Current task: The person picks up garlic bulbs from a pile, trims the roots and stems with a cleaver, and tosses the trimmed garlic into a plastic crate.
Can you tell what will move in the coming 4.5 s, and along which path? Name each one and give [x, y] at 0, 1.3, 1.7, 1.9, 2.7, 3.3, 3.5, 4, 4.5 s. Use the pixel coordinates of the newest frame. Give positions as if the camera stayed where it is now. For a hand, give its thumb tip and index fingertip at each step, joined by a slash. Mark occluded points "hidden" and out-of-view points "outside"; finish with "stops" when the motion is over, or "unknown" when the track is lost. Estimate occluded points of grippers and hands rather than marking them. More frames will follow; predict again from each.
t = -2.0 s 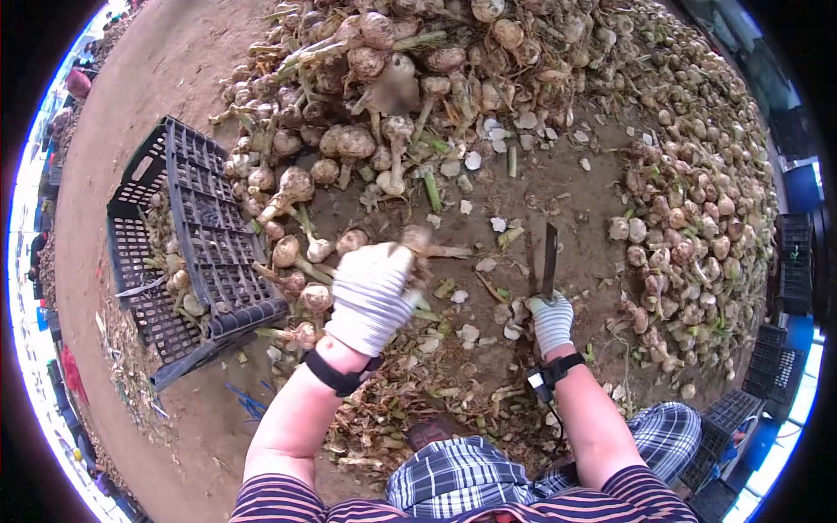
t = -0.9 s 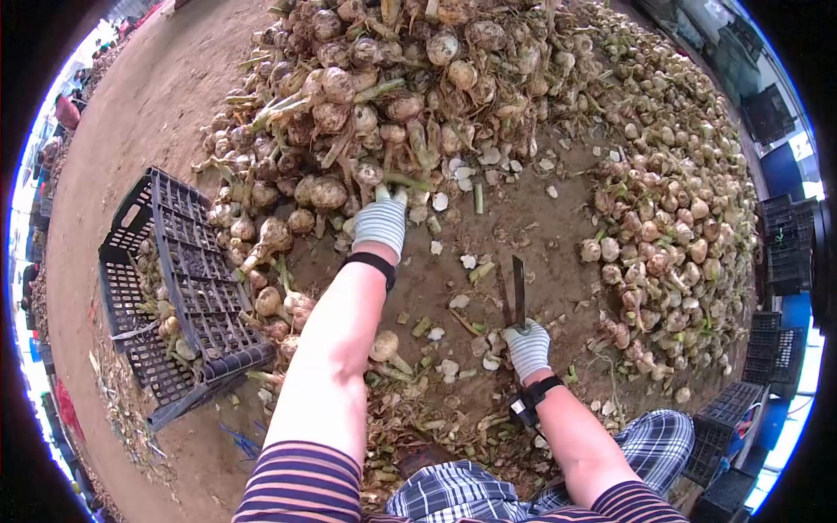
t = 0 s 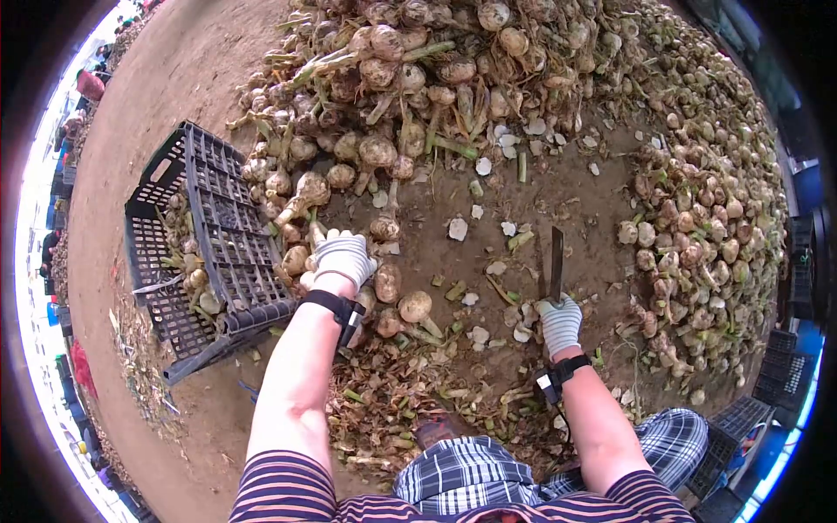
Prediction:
steel cleaver: [556, 265] [517, 277] [433, 339] [420, 349] [416, 352] [488, 309] [477, 310] [514, 340] [513, 296]
brownish garlic bulb with thin stem: [385, 229] [396, 222] [416, 302] [429, 316] [425, 317] [402, 296] [430, 338] hidden hidden
left hand: [374, 264]/[358, 243] [400, 247]/[393, 204] [431, 334]/[425, 286] [440, 336]/[436, 312] [447, 359]/[434, 324] [431, 320]/[415, 285] [414, 321]/[430, 297] [412, 311]/[410, 301] [417, 325]/[406, 282]
right hand: [538, 302]/[545, 297] [507, 326]/[513, 321] [485, 350]/[490, 343] [470, 358]/[477, 352] [471, 360]/[473, 349] [488, 353]/[487, 346] [487, 355]/[488, 346] [521, 357]/[521, 349] [519, 338]/[518, 329]

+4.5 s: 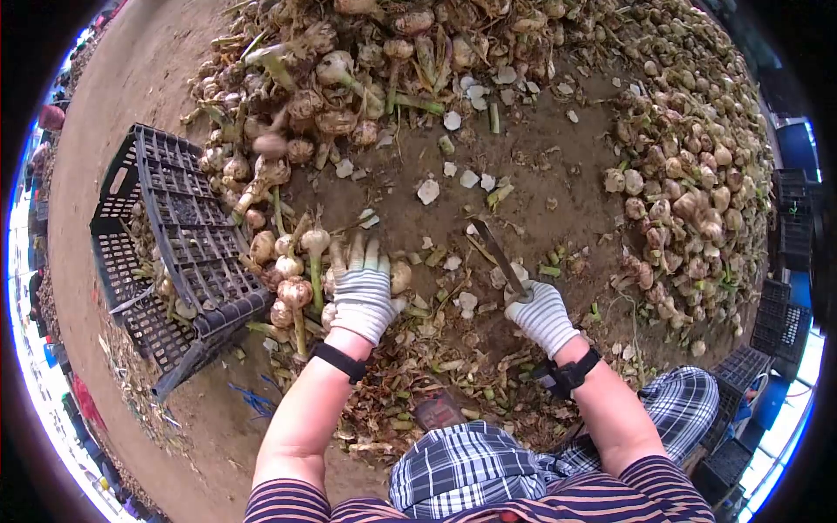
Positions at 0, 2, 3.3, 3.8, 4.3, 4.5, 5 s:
steel cleaver: [498, 256] [457, 279] [517, 251] [415, 322] [484, 275] [484, 258] [484, 288]
tan garlic bulb with pale stem: [399, 276] [408, 311] hidden hidden hidden hidden hidden
large pinkish garlic bulb: [359, 254] [359, 254] [355, 257] [391, 282] [420, 368] [380, 288] [410, 333]
left hand: [398, 298]/[381, 253] [429, 299]/[403, 264] [368, 280]/[347, 229] [410, 301]/[402, 266] [403, 322]/[412, 308] [418, 306]/[383, 253] [435, 309]/[414, 277]
right hand: [510, 301]/[508, 291] [492, 312]/[492, 298] [501, 303]/[505, 292] [473, 327]/[477, 318] [515, 297]/[521, 289] [517, 290]/[521, 277] [515, 311]/[516, 302]

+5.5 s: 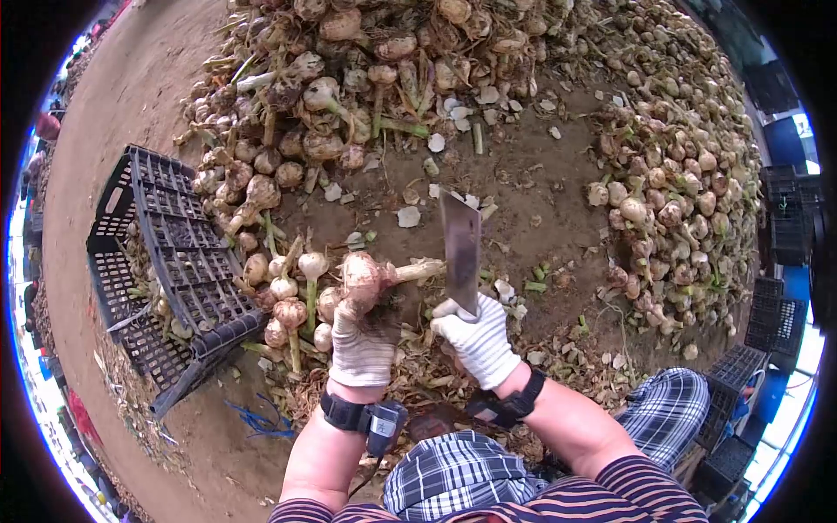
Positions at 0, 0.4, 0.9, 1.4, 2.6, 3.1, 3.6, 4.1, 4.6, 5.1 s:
steel cleaver: [460, 252] [461, 351] [488, 261] [392, 339] [463, 354] [508, 264] [396, 340] [490, 285] [446, 318] [498, 291]
large pinkish garlic bulb: [362, 275] [461, 231] hidden hidden hidden hidden hidden hidden hidden hidden
white garlic bulb with green stem: [313, 264] [313, 264] [325, 268] [373, 304] [455, 203] hidden hidden hidden hidden hidden
small tan garlic bulb: hidden hidden hidden [413, 274] [413, 274] [413, 274] [403, 306] [389, 302] [397, 339] [637, 321]
left hand: [348, 299]/[365, 265] [492, 272]/[507, 238] [329, 293]/[304, 245] [388, 314]/[384, 289] [484, 269]/[483, 218] [410, 290]/[418, 250] [403, 305]/[407, 297] [419, 318]/[377, 264] [411, 340]/[415, 314] [471, 322]/[415, 218]
right hand: [434, 320]/[438, 317] [449, 379]/[449, 382] [482, 311]/[486, 304] [450, 343]/[452, 335] [461, 376]/[461, 379] [496, 314]/[496, 303] [457, 345]/[461, 337] [514, 321]/[516, 311] [472, 350]/[471, 334] [496, 318]/[492, 302]

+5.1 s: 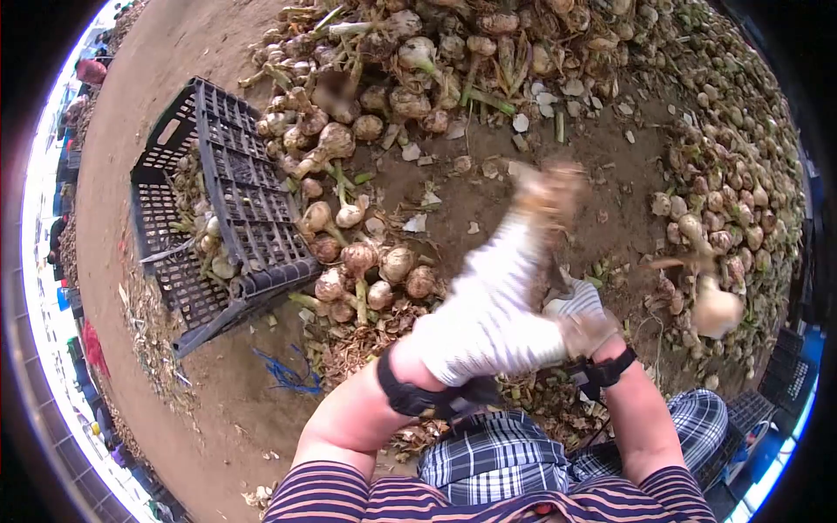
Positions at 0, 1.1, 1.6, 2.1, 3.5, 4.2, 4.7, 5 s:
steel cleaver: [558, 278] [481, 329] [528, 264] hidden [558, 274] [512, 324] [584, 264] [572, 255]
pinkish garlic bulb with long stem: [360, 256] [461, 299] [435, 268] [640, 242] hidden hidden hidden hidden
round cream garlic bulb: [398, 263] [398, 263] [398, 263] [398, 263] [456, 260] [455, 212] hidden hidden
small cream garlic bulb: hidden hidden hidden hidden [412, 211] [398, 222] [390, 228] [386, 232]
left hand: [573, 292]/[538, 180] [479, 314]/[475, 299] [437, 278]/[437, 269] [617, 328]/[624, 226] [486, 290]/[458, 233] [498, 225]/[495, 196] [404, 227]/[416, 213] [366, 276]/[368, 238]
right hand: [552, 305]/[550, 288] [530, 328]/[531, 317] [527, 321]/[524, 317] [503, 346]/[500, 347] [559, 300]/[559, 294] [505, 370]/[506, 365] [556, 313]/[560, 298] [549, 308]/[556, 293]

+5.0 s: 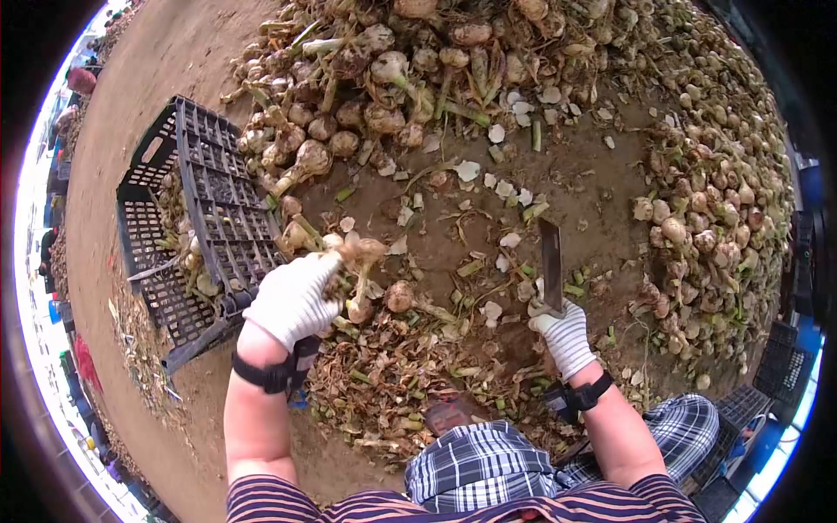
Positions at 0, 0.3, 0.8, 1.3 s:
steel cleaver: [551, 265] [516, 275] [436, 321] [532, 279]
small cream garlic bulb: [360, 250] [394, 240] [438, 287] [426, 281]
left hand: [341, 295]/[343, 256] [389, 266]/[371, 236] [450, 310]/[442, 278] [433, 273]/[426, 258]
right hand: [528, 319]/[535, 304] [517, 313]/[520, 308] [497, 332]/[503, 326] [545, 317]/[550, 307]

